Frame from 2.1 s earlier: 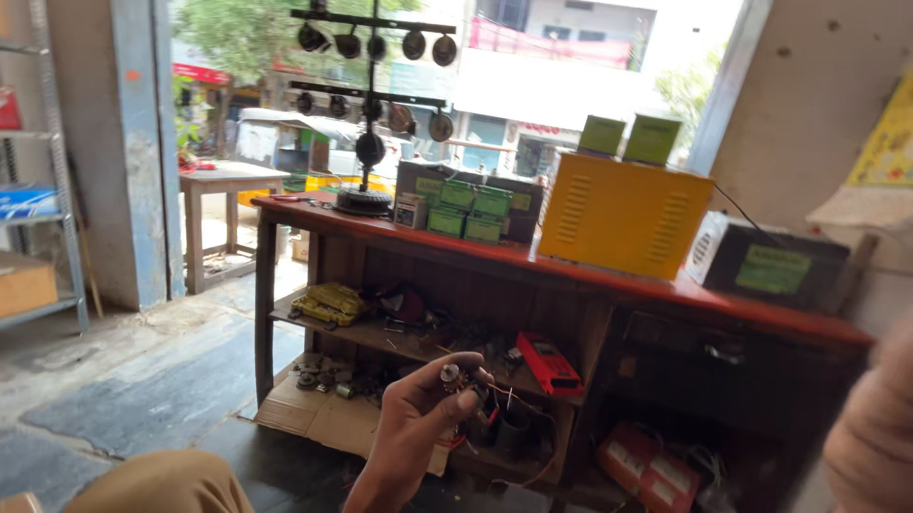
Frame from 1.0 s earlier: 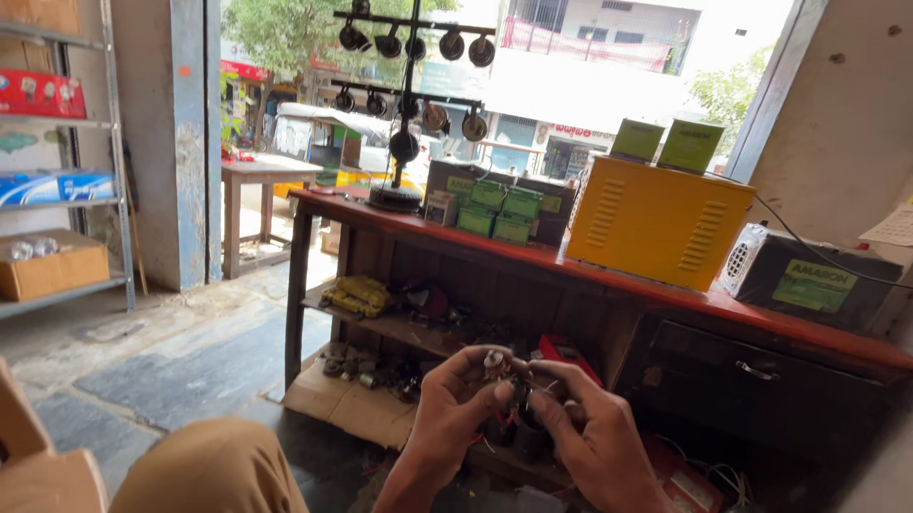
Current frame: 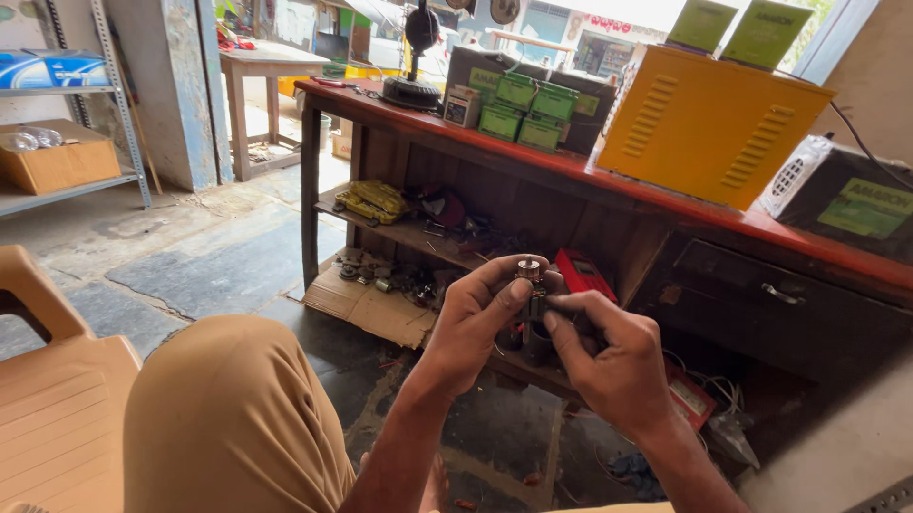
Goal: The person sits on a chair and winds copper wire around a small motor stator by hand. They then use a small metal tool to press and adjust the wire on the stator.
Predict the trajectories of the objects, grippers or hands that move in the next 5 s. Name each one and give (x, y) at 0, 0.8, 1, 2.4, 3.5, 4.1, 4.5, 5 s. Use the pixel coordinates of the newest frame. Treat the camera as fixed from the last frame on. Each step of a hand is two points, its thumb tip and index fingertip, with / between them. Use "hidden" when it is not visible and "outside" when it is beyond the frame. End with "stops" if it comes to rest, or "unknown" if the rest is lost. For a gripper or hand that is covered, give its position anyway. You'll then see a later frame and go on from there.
small green motor stator with metal shaft: (532, 289) (536, 292) (535, 290) (540, 306) (498, 275) (486, 284) (476, 278) (505, 289)
thin copper wire: hidden hidden hidden (567, 362) (582, 266) (616, 264) (623, 270) (604, 339)
left hand: (525, 282)/(543, 264) (542, 307)/(557, 271) (537, 300)/(544, 263) (545, 336)/(552, 275) (497, 291)/(507, 247) (493, 308)/(485, 272) (499, 293)/(474, 263) (515, 314)/(512, 275)
right hand: (545, 318)/(547, 302) (545, 320)/(558, 298) (544, 314)/(555, 297) (568, 315)/(572, 298) (644, 273)/(650, 276) (710, 258)/(711, 262) (741, 259)/(742, 269) (651, 279)/(678, 255)

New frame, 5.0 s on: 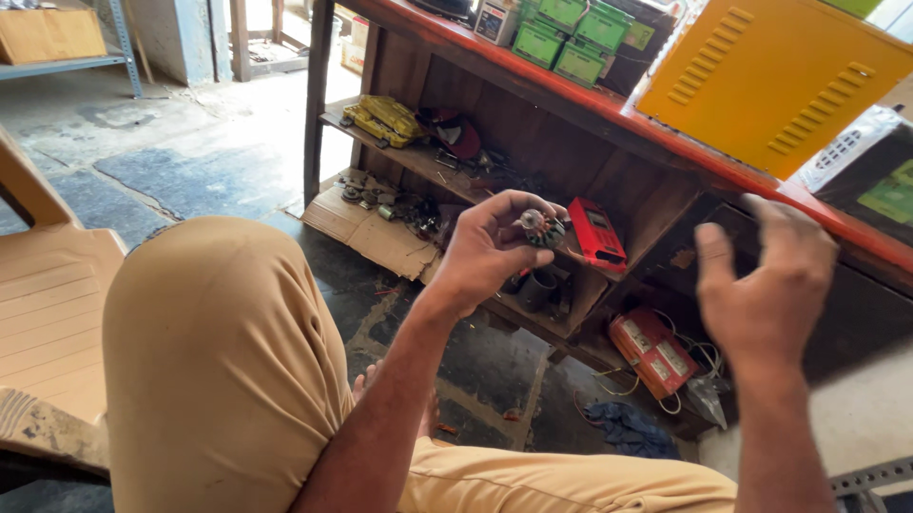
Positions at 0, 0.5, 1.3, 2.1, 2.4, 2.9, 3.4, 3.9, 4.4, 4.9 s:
small green motor stator with metal shaft: (541, 228) (559, 223) (534, 216) (511, 194) (559, 243) (574, 249) (550, 222) (516, 202) (507, 204) (549, 219)
thin copper wire: (640, 294) (605, 379) (586, 238) (662, 217) (695, 242) (651, 242) (602, 242) (622, 220) (648, 226) (581, 246)
left hand: (548, 256)/(550, 212) (560, 253)/(566, 199) (565, 241)/(543, 195) (527, 210)/(518, 174) (560, 272)/(580, 215) (574, 275)/(595, 220) (569, 252)/(565, 202) (539, 216)/(522, 180) (536, 227)/(518, 186) (566, 246)/(555, 198)
right hand: (708, 234)/(745, 211) (574, 257)/(572, 242) (629, 248)/(625, 237) (760, 220)/(756, 229) (816, 223)/(811, 233) (594, 264)/(597, 240) (631, 253)/(633, 251) (693, 238)/(697, 236) (749, 228)/(753, 236) (590, 276)/(593, 249)

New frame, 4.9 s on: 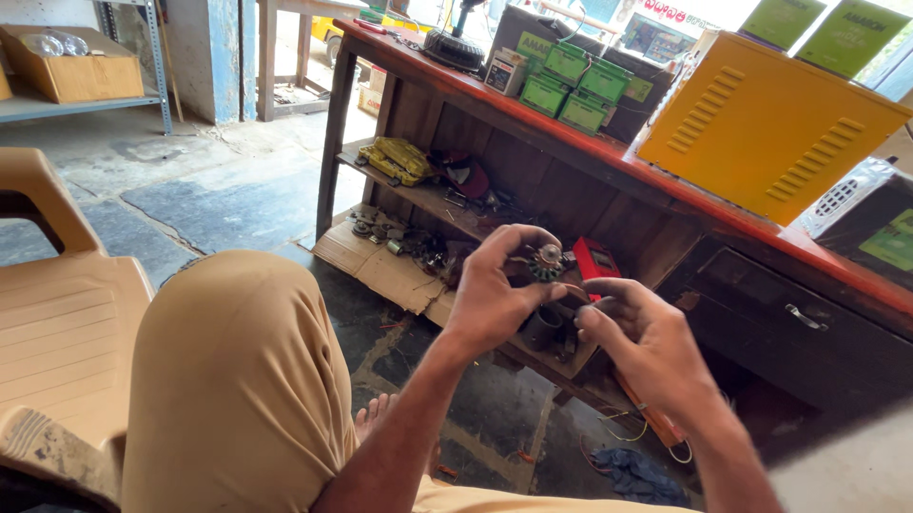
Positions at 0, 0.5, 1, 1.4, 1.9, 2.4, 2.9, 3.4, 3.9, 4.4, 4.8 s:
small green motor stator with metal shaft: (546, 262) (532, 247) (585, 280) (567, 265) (556, 273) (557, 275) (574, 267) (595, 280) (608, 293) (608, 298) (608, 303)
thin copper wire: (578, 288) (577, 272) (631, 304) (597, 334) (616, 334) (619, 339) (631, 328) (609, 304) (622, 310) (671, 344) (639, 299)
left hand: (562, 288)/(552, 244) (545, 273)/(543, 216) (575, 304)/(594, 244) (567, 306)/(575, 226) (558, 316)/(570, 241) (561, 318)/(574, 245) (576, 311)/(588, 235) (594, 319)/(605, 251) (594, 336)/(616, 261) (603, 340)/(617, 265) (604, 340)/(622, 273)
right hand: (585, 317)/(589, 291) (605, 293)/(597, 286) (696, 325)/(676, 318) (654, 389)/(635, 371) (689, 386)/(669, 370) (688, 395)/(670, 378) (682, 377)/(667, 346) (628, 320)/(625, 306) (628, 311)/(645, 302) (644, 308)/(670, 308) (652, 301)/(672, 294)

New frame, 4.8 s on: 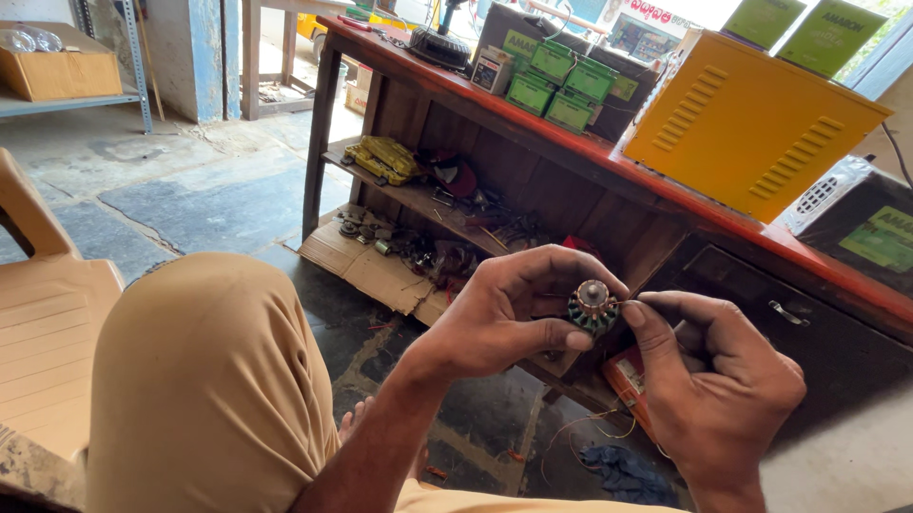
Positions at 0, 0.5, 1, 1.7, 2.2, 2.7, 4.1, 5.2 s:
small green motor stator with metal shaft: (593, 306) (585, 287) (569, 257) (568, 273) (582, 302) (593, 313) (615, 302) (573, 268)
thin copper wire: (625, 302) (607, 374) (600, 384) (591, 396) (617, 425) (619, 303) (640, 291) (595, 286)
left hand: (589, 344)/(607, 276) (574, 312)/(595, 247) (551, 256)/(572, 235) (572, 273)/(563, 243) (590, 293)/(584, 279) (594, 296)/(592, 285) (612, 334)/(629, 267) (546, 255)/(571, 247)
right hand: (637, 304)/(657, 297) (624, 302)/(633, 282) (586, 308)/(587, 286) (587, 332)/(579, 311) (607, 316)/(619, 305) (631, 298)/(643, 287) (657, 293)/(660, 282) (599, 307)/(600, 286)

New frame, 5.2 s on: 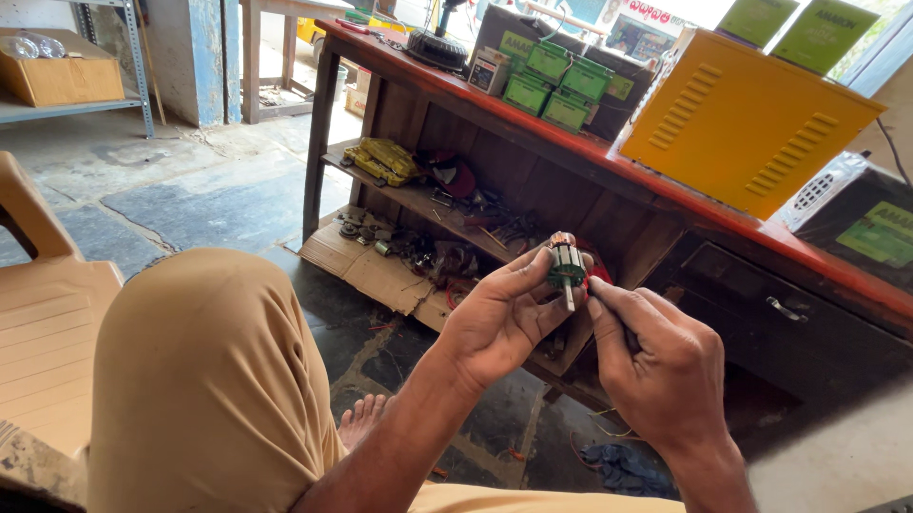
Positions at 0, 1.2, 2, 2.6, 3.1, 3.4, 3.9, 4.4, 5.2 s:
thin copper wire: (586, 282) (589, 295) (596, 294) (599, 300) (595, 301) (594, 303) (590, 304) (590, 308) (585, 291)
left hand: (538, 252)/(563, 244) (545, 253)/(567, 264) (546, 252)/(570, 264) (550, 256)/(573, 266) (543, 258)/(563, 252) (544, 257)/(561, 252) (547, 253)/(560, 252) (542, 248)/(556, 257) (538, 243)/(556, 259)
right hand: (590, 303)/(591, 282) (589, 306)/(588, 293) (598, 308)/(605, 266) (595, 317)/(597, 261) (589, 318)/(589, 260) (589, 323)/(591, 256) (583, 325)/(582, 253) (583, 325)/(606, 239) (586, 312)/(592, 269)

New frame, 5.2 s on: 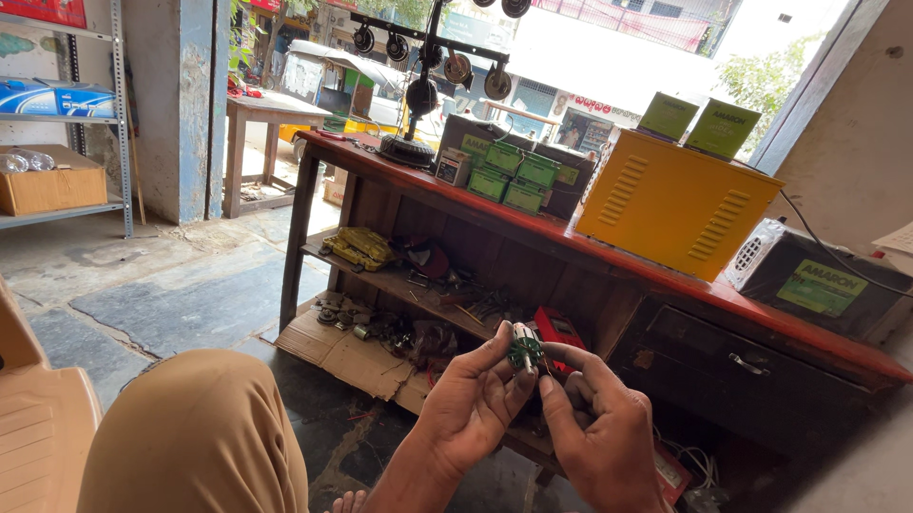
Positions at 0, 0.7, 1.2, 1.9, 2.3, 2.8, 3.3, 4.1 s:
small green motor stator with metal shaft: (524, 349) (525, 349) (527, 342) (522, 342) (532, 354) (549, 366) stops
thin copper wire: (545, 365) (546, 362) hidden hidden hidden (565, 355) stops
left hand: (500, 323)/(517, 337) (501, 324)/(515, 334) (515, 333)/(512, 311) (524, 339)/(509, 303) (535, 346)/(525, 322) (549, 360)/(544, 336) (559, 385)/(545, 329) (560, 403)/(555, 333)
right hand: (548, 384)/(550, 343) (553, 376)/(552, 361) (562, 376)/(551, 366) (545, 386)/(542, 375) (555, 375)/(553, 363) (572, 366)/(572, 356) (572, 370)/(576, 358) (573, 366)/(582, 357)

